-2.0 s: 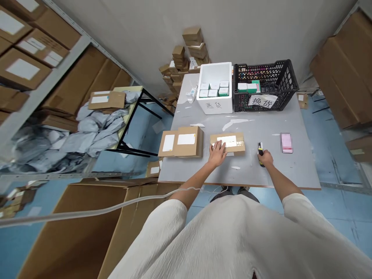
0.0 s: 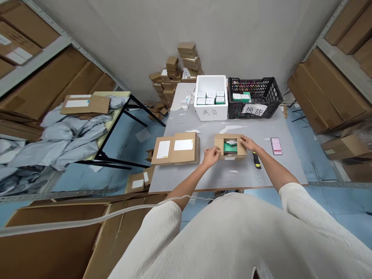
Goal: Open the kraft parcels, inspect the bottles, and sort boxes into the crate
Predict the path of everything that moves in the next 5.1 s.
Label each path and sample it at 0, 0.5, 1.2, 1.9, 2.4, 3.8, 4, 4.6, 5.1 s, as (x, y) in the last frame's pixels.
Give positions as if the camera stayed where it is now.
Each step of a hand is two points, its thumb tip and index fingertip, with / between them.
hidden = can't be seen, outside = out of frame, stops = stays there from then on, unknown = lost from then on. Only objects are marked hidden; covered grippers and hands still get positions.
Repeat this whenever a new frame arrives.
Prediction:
long kraft parcel: (230, 146) (230, 148) (231, 148) (233, 148) (232, 148) (233, 148) (232, 149) (229, 144) (224, 142)
green and white product box: (231, 146) (231, 146) (231, 146) (231, 146) (227, 147) (226, 142) (230, 138) (256, 120) (255, 138)
left hand: (218, 152)/(220, 149) (221, 161)/(226, 150) (220, 161)/(220, 139) (219, 161)/(220, 139) (222, 162)/(219, 139) (222, 162)/(218, 139) (221, 161)/(218, 139) (219, 159)/(215, 149) (214, 156)/(211, 147)
right hand: (239, 140)/(239, 136) (234, 149)/(239, 137) (241, 147)/(243, 136) (250, 145)/(249, 142) (226, 151)/(226, 149) (231, 149)/(228, 139) (231, 144)/(232, 134) (255, 120)/(263, 111) (255, 137)/(262, 134)

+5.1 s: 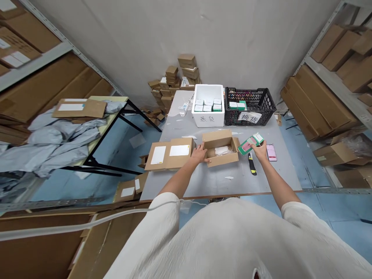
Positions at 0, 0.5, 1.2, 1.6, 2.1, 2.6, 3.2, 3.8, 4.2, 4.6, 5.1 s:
long kraft parcel: (220, 149) (219, 146) (219, 146) (216, 143) (216, 137) (214, 132) stops
green and white product box: (251, 144) (246, 152) (241, 162) (241, 162) (241, 162) (241, 162) (244, 160) (230, 166) (231, 167) (229, 166) (228, 158)
left hand: (210, 162)/(207, 153) (209, 159)/(207, 147) (211, 160)/(209, 150) (211, 160)/(207, 150) (207, 153)/(205, 144) (205, 145)/(205, 140) (238, 159)/(240, 152) (222, 173)/(223, 161) (229, 175)/(231, 162) (227, 173)/(229, 160) (224, 163)/(225, 152)

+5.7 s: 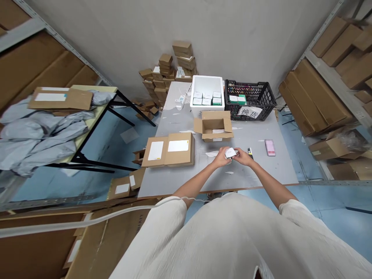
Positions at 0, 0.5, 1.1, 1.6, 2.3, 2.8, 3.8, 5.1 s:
pink bottle: hidden hidden (229, 153) (228, 155) (229, 153) (233, 140) (228, 141) (231, 144)
left hand: (231, 160)/(230, 148) (223, 147)/(223, 145) (228, 154)/(229, 149) (225, 159)/(228, 150) (226, 160)/(228, 150) (232, 153)/(229, 143) (230, 149)/(225, 138) (233, 149)/(230, 141)
right hand: (234, 157)/(234, 150) (232, 157)/(232, 153) (237, 154)/(235, 147) (229, 156)/(229, 156) (229, 157)/(229, 151) (233, 134)/(239, 128) (231, 144)/(230, 140) (234, 145)/(235, 144)

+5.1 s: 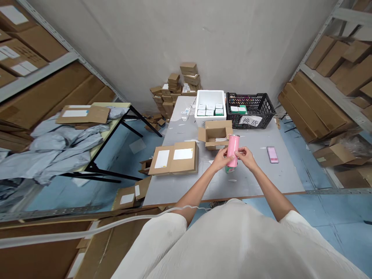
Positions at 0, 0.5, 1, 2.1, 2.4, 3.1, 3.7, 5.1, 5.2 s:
pink bottle: (233, 150) (231, 150) (233, 149) (234, 151) (235, 153) (232, 159) (229, 163) hidden hidden
left hand: (235, 155)/(232, 148) (231, 149)/(231, 149) (236, 159)/(232, 147) (229, 163)/(227, 156) (226, 164)/(225, 156) (227, 164)/(224, 158) (224, 166)/(224, 159) (228, 167)/(228, 161) (227, 167)/(228, 161)
right hand: (236, 152)/(237, 150) (235, 149)/(235, 147) (233, 152)/(237, 137) (237, 150)/(238, 138) (237, 152)/(238, 140) (230, 164)/(228, 152) (233, 164)/(231, 158) (235, 165)/(233, 162) (235, 165)/(233, 162)

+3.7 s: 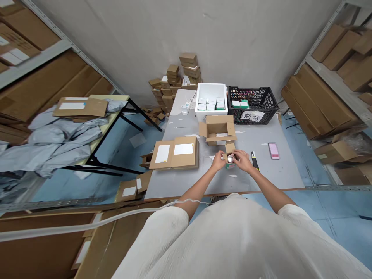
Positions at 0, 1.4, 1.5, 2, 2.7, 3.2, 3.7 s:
green and white product box: (230, 160) (232, 159) (232, 159) (232, 159) (229, 161) (230, 159) (258, 118)
left hand: (224, 162)/(225, 154) (228, 163)/(229, 157) (228, 163)/(229, 157) (228, 162)/(229, 157) (225, 165)/(229, 157) (227, 164)/(229, 157) (235, 159)/(238, 156)
right hand: (234, 160)/(232, 153) (236, 161)/(234, 158) (236, 161)/(234, 158) (236, 163)/(234, 159) (234, 165)/(231, 159) (233, 164)/(233, 160) (261, 124)/(264, 119)

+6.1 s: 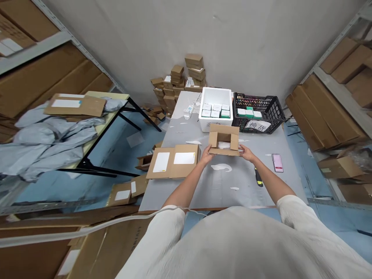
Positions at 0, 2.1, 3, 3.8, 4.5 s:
wide kraft parcel with white label: (186, 160) (188, 162) (201, 158) (230, 159) (226, 163)
right hand: (236, 155)/(237, 143) (166, 168)/(168, 157) (202, 171)/(204, 166) (236, 169)/(236, 166) (240, 158)/(241, 154)

